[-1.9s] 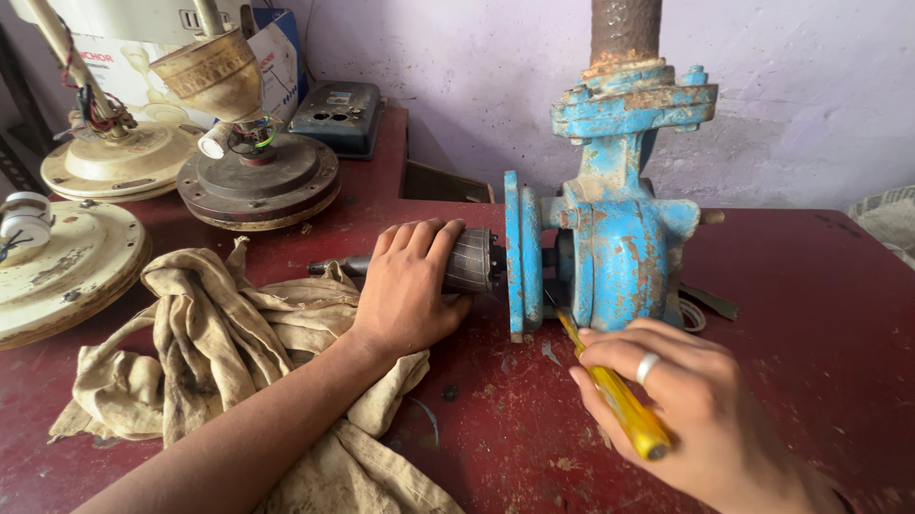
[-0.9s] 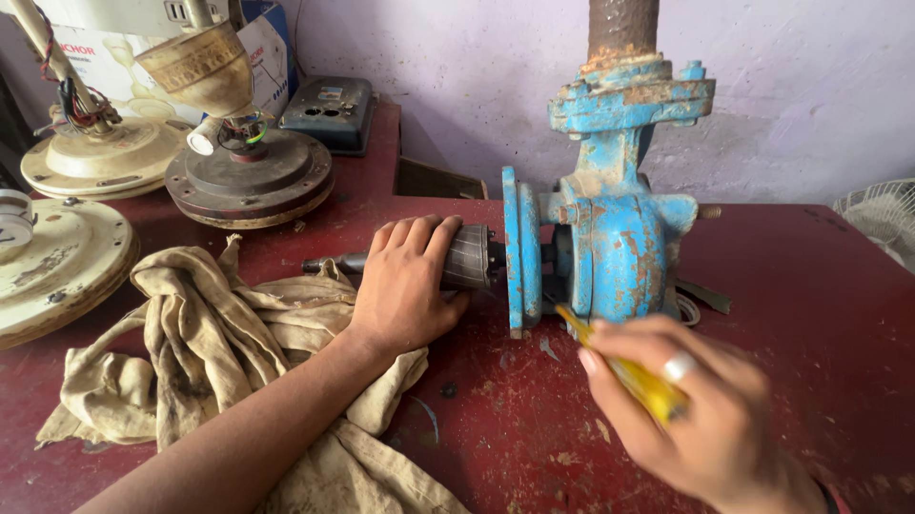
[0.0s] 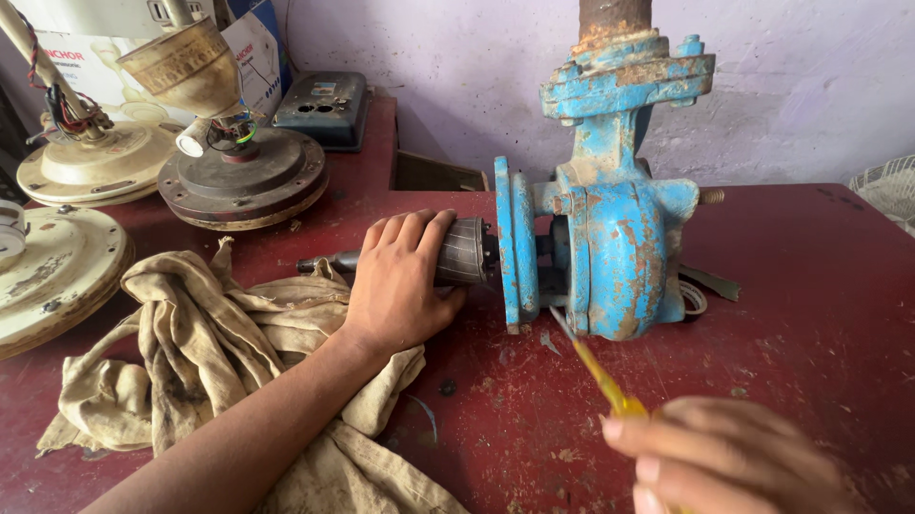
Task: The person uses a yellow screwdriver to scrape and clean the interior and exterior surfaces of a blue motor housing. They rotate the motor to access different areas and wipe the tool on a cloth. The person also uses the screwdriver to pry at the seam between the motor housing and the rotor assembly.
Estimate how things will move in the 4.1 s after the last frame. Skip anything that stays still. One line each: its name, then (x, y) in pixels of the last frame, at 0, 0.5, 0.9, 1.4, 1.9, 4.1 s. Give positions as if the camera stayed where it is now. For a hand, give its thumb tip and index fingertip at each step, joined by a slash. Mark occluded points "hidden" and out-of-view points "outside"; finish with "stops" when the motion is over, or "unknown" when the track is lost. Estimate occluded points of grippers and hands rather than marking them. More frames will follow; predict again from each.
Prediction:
yellow screwdriver: (626, 410) (611, 321) (592, 336) (601, 348) (601, 334) (607, 356)
right hand: (612, 444)/(625, 418) (602, 338)/(606, 310) (578, 354)/(589, 322) (583, 349)/(585, 325) (594, 353)/(592, 331) (589, 361)/(596, 351)

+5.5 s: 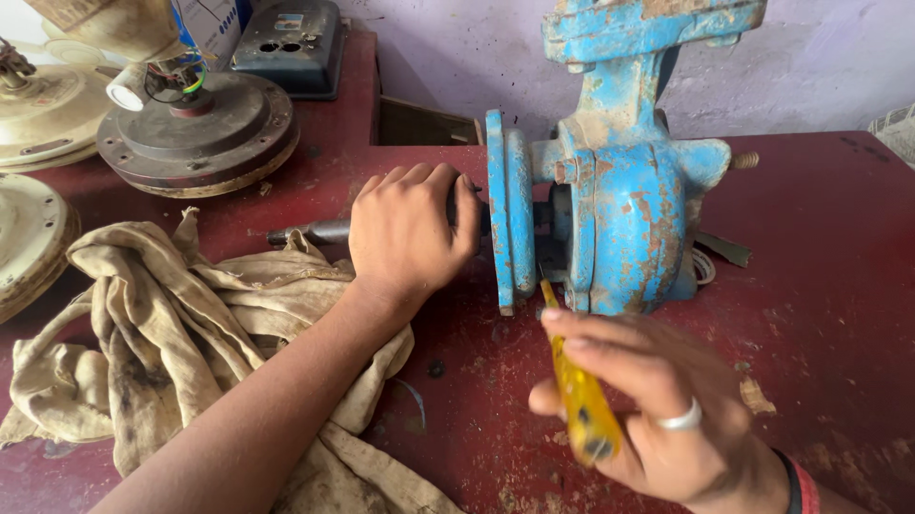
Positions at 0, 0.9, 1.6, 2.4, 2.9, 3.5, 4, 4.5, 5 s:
yellow screwdriver: (572, 371) (602, 321) (598, 339) (712, 427) (653, 391) (631, 378) (626, 353) (603, 316) (641, 409)
right hand: (547, 389)/(580, 339) (583, 350)/(622, 317) (582, 357)/(617, 320) (710, 440)/(797, 416) (638, 405)/(670, 402) (602, 415)/(615, 386) (601, 394)/(607, 369) (591, 356)/(594, 332) (584, 389)/(597, 364)

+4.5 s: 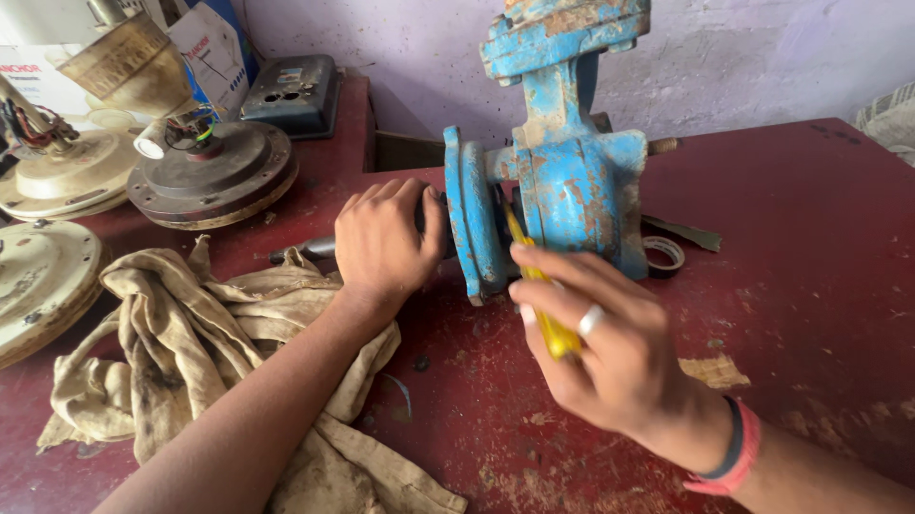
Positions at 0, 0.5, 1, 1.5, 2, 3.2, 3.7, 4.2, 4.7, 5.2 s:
yellow screwdriver: (538, 286) (544, 343) (698, 255) outside (606, 90) (486, 311) (465, 326) (475, 334) (492, 320) (630, 83)
left hand: (430, 194)/(420, 206) (429, 192)/(420, 203) (428, 191)/(419, 201) (425, 192)/(416, 206) (426, 194)/(417, 209) (487, 250)/(468, 175) (484, 236)/(481, 185) (480, 230)/(481, 188) (488, 218)/(484, 179) (445, 202)/(434, 175)
right hand: (534, 322)/(529, 299) (505, 336)/(503, 310) (681, 243)/(701, 216) outside (572, 118)/(561, 114) (475, 317)/(451, 250) (478, 340)/(454, 257) (495, 340)/(463, 258) (497, 340)/(455, 247) (574, 125)/(561, 108)

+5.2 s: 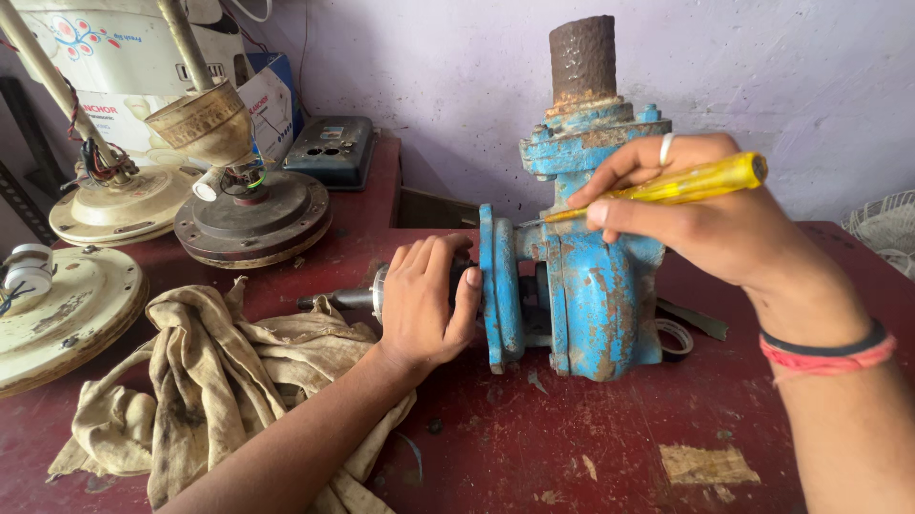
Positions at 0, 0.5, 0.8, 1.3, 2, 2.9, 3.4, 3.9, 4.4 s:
yellow screwdriver: (650, 193) (657, 191) (651, 204) (662, 212) (626, 240) (650, 215) (653, 207) (651, 207) (661, 202)
left hand: (475, 271)/(467, 244) (472, 271)/(460, 271) stops
right hand: (598, 220)/(588, 203) (591, 225)/(576, 218) (566, 233)/(557, 227) (566, 235)/(565, 233) (533, 247)/(543, 241) (558, 238)/(564, 234) (550, 233)/(558, 229) (560, 231)/(568, 230) (564, 228)/(571, 225)

